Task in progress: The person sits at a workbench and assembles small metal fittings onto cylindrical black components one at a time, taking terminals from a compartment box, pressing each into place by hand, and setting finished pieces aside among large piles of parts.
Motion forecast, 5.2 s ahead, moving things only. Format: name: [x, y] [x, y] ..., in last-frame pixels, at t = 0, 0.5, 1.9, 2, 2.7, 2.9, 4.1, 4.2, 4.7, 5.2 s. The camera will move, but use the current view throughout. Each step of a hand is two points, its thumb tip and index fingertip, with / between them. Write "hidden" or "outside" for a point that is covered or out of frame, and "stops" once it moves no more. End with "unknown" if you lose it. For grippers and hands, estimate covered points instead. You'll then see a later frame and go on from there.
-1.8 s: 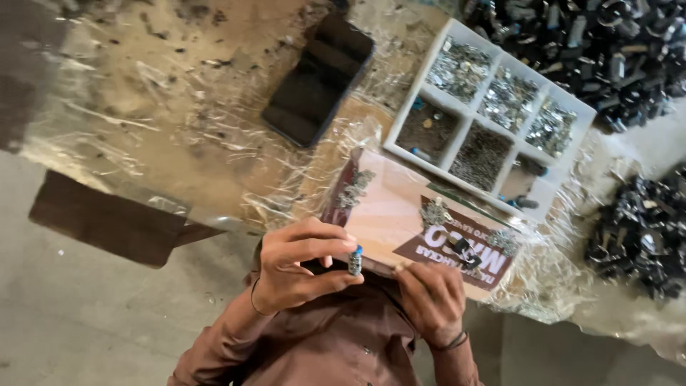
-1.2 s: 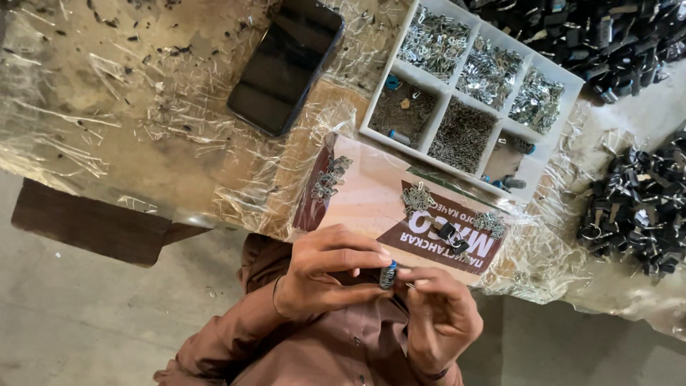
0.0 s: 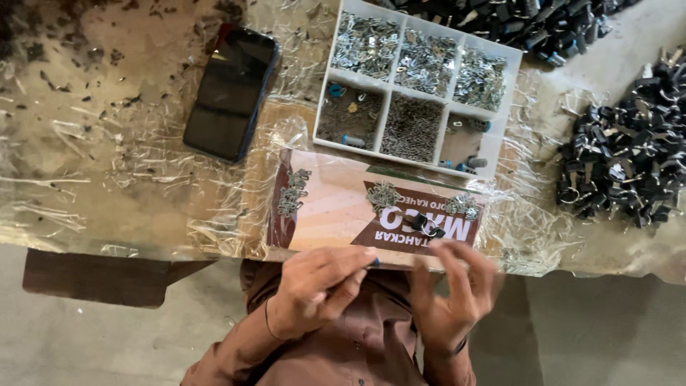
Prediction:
black-headed keys on a ring: [423, 225] [416, 258] hidden hidden hidden hidden hidden hidden hidden hidden
grey lock cylinder with blue cap: [476, 163] [476, 163] [476, 163] [476, 163] [476, 163] [476, 163] hidden hidden hidden [460, 216]
black-headed keys on a ring: hidden hidden hidden hidden [609, 110] [625, 142] [513, 193] stops
left hand: [360, 270]/[370, 251] [367, 259]/[369, 241] [320, 252]/[320, 234] [312, 244]/[310, 225] [318, 221]/[315, 203] [317, 218]/[313, 202] [461, 145]/[451, 144] [459, 150]/[449, 145] [470, 140]/[475, 132] [455, 233]/[481, 221]
right hand: [421, 256]/[437, 246] [415, 259]/[422, 246] [457, 191]/[443, 181] [514, 174]/[525, 142] [578, 104]/[606, 108] [606, 108]/[606, 113] [510, 200]/[524, 194] [516, 204]/[530, 199] [500, 204]/[520, 187] [456, 208]/[450, 191]

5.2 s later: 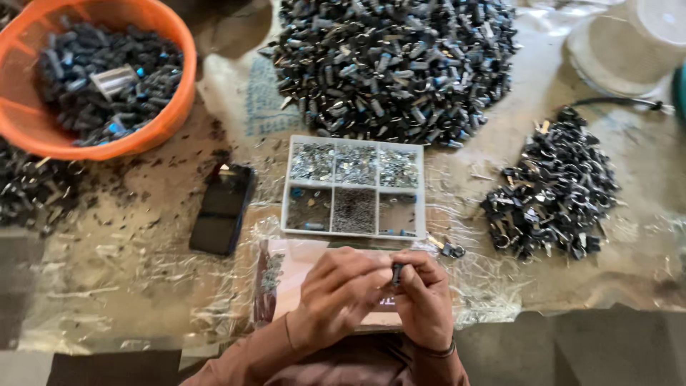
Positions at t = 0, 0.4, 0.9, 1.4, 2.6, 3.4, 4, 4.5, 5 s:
grey lock cylinder with blue cap: [397, 274] [374, 258] [348, 222] [345, 209] [348, 216] stops
left hand: [385, 286]/[390, 272] [372, 274]/[371, 245] [353, 236]/[348, 206] [349, 223]/[342, 194] [349, 228]/[346, 201] stops
right hand: [404, 270]/[399, 258] [379, 269]/[382, 252] [370, 215]/[372, 203] [365, 202]/[367, 196] [370, 212]/[367, 219] [363, 213]/[361, 216] [369, 217]/[364, 218] stops

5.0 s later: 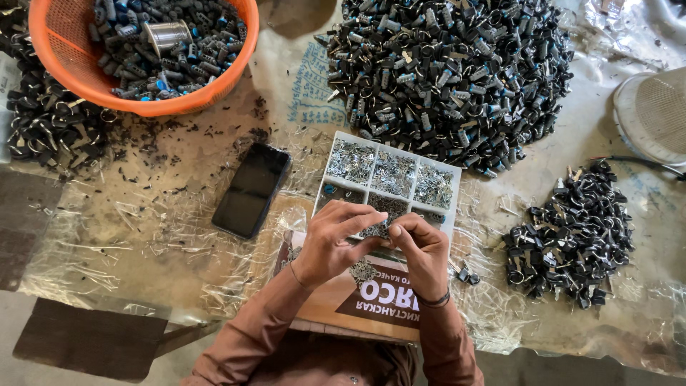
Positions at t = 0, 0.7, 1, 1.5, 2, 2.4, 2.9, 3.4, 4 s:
right hand: [395, 228]/[391, 233] [400, 231]/[394, 233] [399, 230]/[394, 230] [392, 233]/[392, 231] [401, 235]/[406, 220] [401, 233]/[405, 220] [398, 232]/[404, 220] [395, 229]/[402, 217] [398, 202]/[403, 201]

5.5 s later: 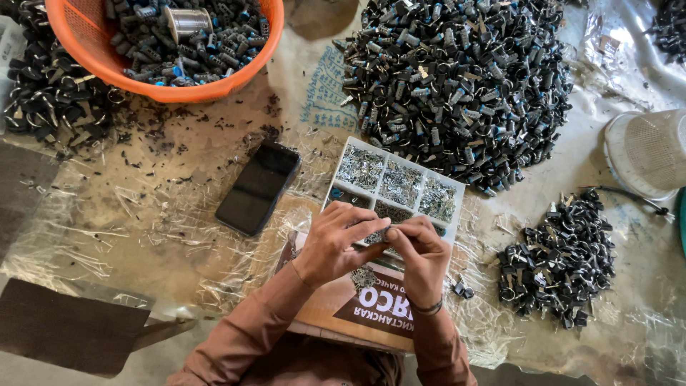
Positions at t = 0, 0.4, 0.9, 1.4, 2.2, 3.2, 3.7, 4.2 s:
grey lock cylinder with blue cap: [385, 233] [386, 232] [387, 231] [384, 238] [368, 258] [377, 377] [362, 347] [370, 356]
black-headed keys on a ring: [462, 291] [462, 291] [462, 291] [462, 291] [469, 302] [390, 309] stops
left hand: [384, 245]/[386, 219] [385, 243]/[387, 219] [386, 241]/[389, 219] [380, 249]/[382, 224] [371, 268]/[366, 241] outside/[380, 362] [363, 359]/[366, 331] [368, 373]/[376, 340]
right hand: [391, 233]/[391, 229] [392, 234]/[391, 231] [398, 233]/[398, 230] [388, 242]/[393, 224] [467, 313]/[477, 307] [379, 379]/[386, 364] [384, 352]/[427, 319] [388, 358]/[419, 327]

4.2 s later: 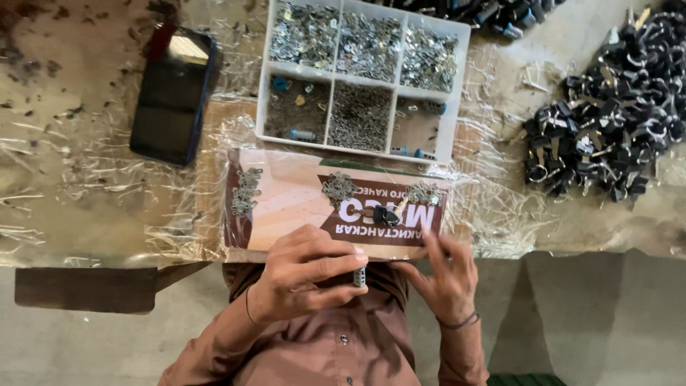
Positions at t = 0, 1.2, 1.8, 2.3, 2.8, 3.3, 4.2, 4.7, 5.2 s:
grey lock cylinder with blue cap: [359, 274] [350, 281] [245, 267] [315, 270] [322, 274] [301, 280] [318, 275] [334, 285] [346, 286]
left hand: [361, 291]/[362, 257] [343, 299]/[347, 266] [258, 281]/[229, 253] [316, 289]/[311, 253] [321, 292]/[316, 258] [304, 298]/[293, 264] [317, 293]/[314, 257] [329, 301]/[329, 268] [338, 296]/[338, 275]
right hand: [396, 262]/[427, 225] [371, 275]/[368, 263] [295, 252]/[301, 200] [355, 262]/[361, 260] [342, 269]/[340, 266] [328, 257]/[334, 239] [359, 274]/[357, 266] [351, 279]/[354, 279] [363, 283]/[374, 278]

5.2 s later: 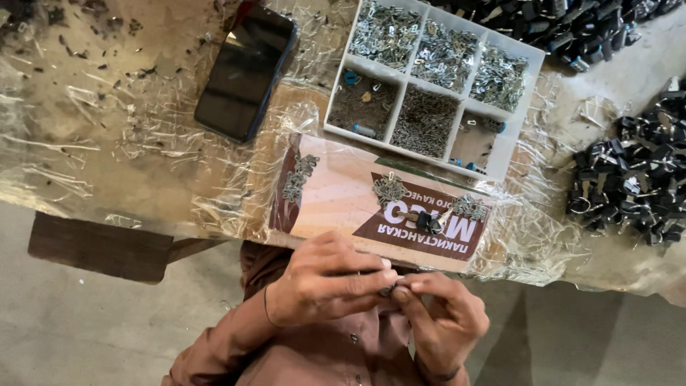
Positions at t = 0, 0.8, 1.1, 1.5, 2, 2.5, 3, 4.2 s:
grey lock cylinder with blue cap: [388, 288] [395, 290] [398, 290] [387, 287] [381, 286] [386, 284] [373, 284] [380, 277]
left hand: [380, 297]/[390, 276] [385, 308]/[396, 276] [390, 309]/[401, 278] [380, 302]/[389, 272] [379, 297]/[384, 273] [379, 296]/[388, 271] [367, 306]/[373, 268] [372, 294]/[378, 260]
right hand: [401, 288]/[415, 285] [426, 266]/[463, 242] [429, 286]/[434, 281] [412, 282]/[414, 283] [399, 290]/[396, 283] [405, 287]/[398, 284] [379, 253]/[386, 236] [404, 290]/[414, 284]

